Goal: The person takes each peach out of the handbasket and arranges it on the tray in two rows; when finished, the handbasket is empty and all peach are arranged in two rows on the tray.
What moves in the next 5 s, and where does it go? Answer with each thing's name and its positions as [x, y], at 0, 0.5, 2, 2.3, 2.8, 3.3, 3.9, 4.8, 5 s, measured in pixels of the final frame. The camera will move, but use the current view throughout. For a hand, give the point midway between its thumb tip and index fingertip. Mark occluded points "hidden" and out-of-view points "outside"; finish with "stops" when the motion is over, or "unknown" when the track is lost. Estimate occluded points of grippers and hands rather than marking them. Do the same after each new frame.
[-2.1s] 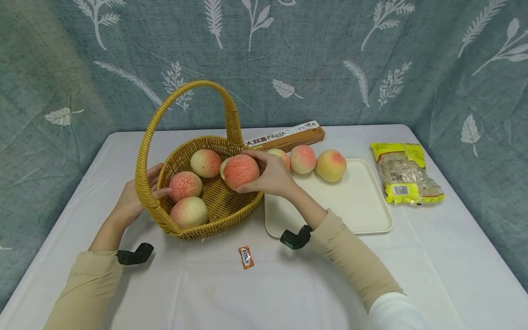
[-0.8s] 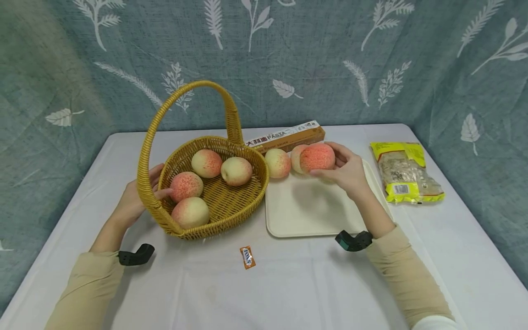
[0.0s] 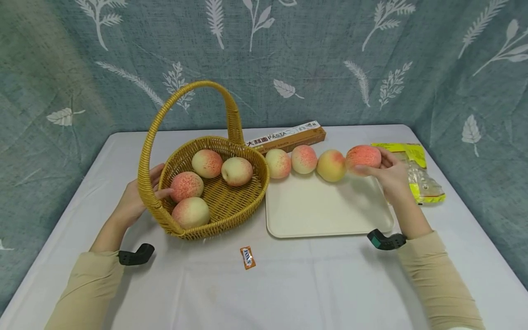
right hand: [354, 156] [356, 159] [346, 156] [349, 144] [319, 139] [274, 147] [217, 176] [181, 204] [177, 208]

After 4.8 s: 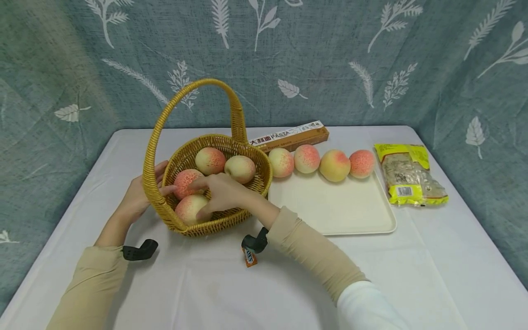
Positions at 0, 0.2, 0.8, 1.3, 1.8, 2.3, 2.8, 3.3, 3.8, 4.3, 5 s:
cream and pink speckled peach: [192, 210] [191, 210] [197, 208] [202, 204] [218, 178] [235, 166] [258, 162] [279, 165] [289, 170] [290, 178] [286, 187]
right hand: [184, 202] [180, 206] [189, 206] [192, 201] [210, 175] [230, 163] [251, 159] [272, 162] [283, 165] [283, 174] [275, 183]

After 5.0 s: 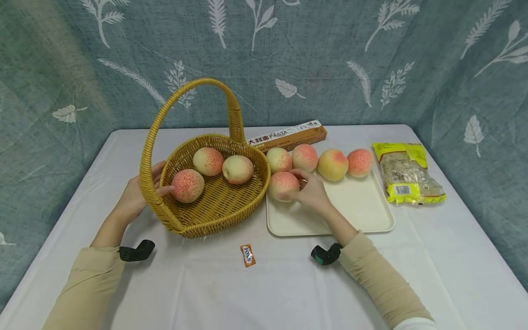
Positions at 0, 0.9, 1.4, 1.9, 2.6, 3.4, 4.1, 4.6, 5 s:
pale yellow peach: [238, 169] [238, 169] [238, 169] [238, 169] [238, 169] [236, 171] [233, 175] [234, 165] [247, 160]
right hand: [273, 182] [279, 187] [278, 187] [272, 169] [226, 160] [225, 168] [223, 173] [225, 164] [238, 159]

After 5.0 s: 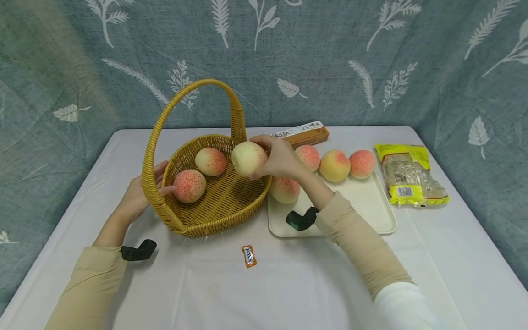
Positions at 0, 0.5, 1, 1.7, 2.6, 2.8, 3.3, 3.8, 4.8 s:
pale yellow peach: [249, 159] [275, 158] [303, 162] [320, 173] [316, 184] stops
right hand: [240, 159] [266, 157] [292, 163] [308, 173] [309, 181] [309, 182] [311, 184] [310, 183] [311, 172]

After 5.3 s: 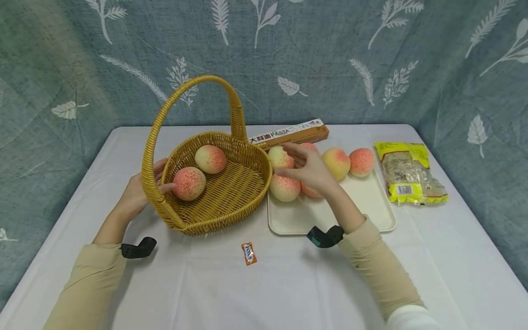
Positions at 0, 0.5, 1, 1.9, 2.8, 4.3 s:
red speckled peach: [189, 183] [189, 183] [189, 183] [189, 183] [187, 184] [207, 153]
right hand: [269, 156] [222, 145] [189, 152] [173, 157] [169, 182] [197, 149]

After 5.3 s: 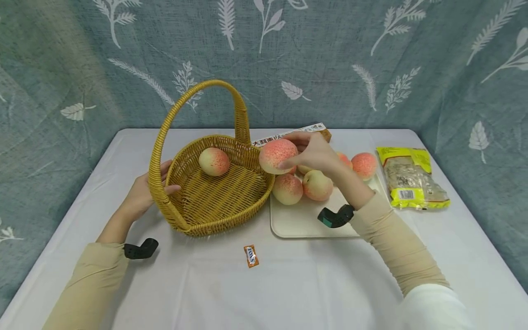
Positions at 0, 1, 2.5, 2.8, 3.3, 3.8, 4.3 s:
red speckled peach: [278, 157] [340, 174] [349, 191] stops
right hand: [269, 152] [330, 169] [337, 186] [337, 186] [340, 178] [312, 154] [263, 149]

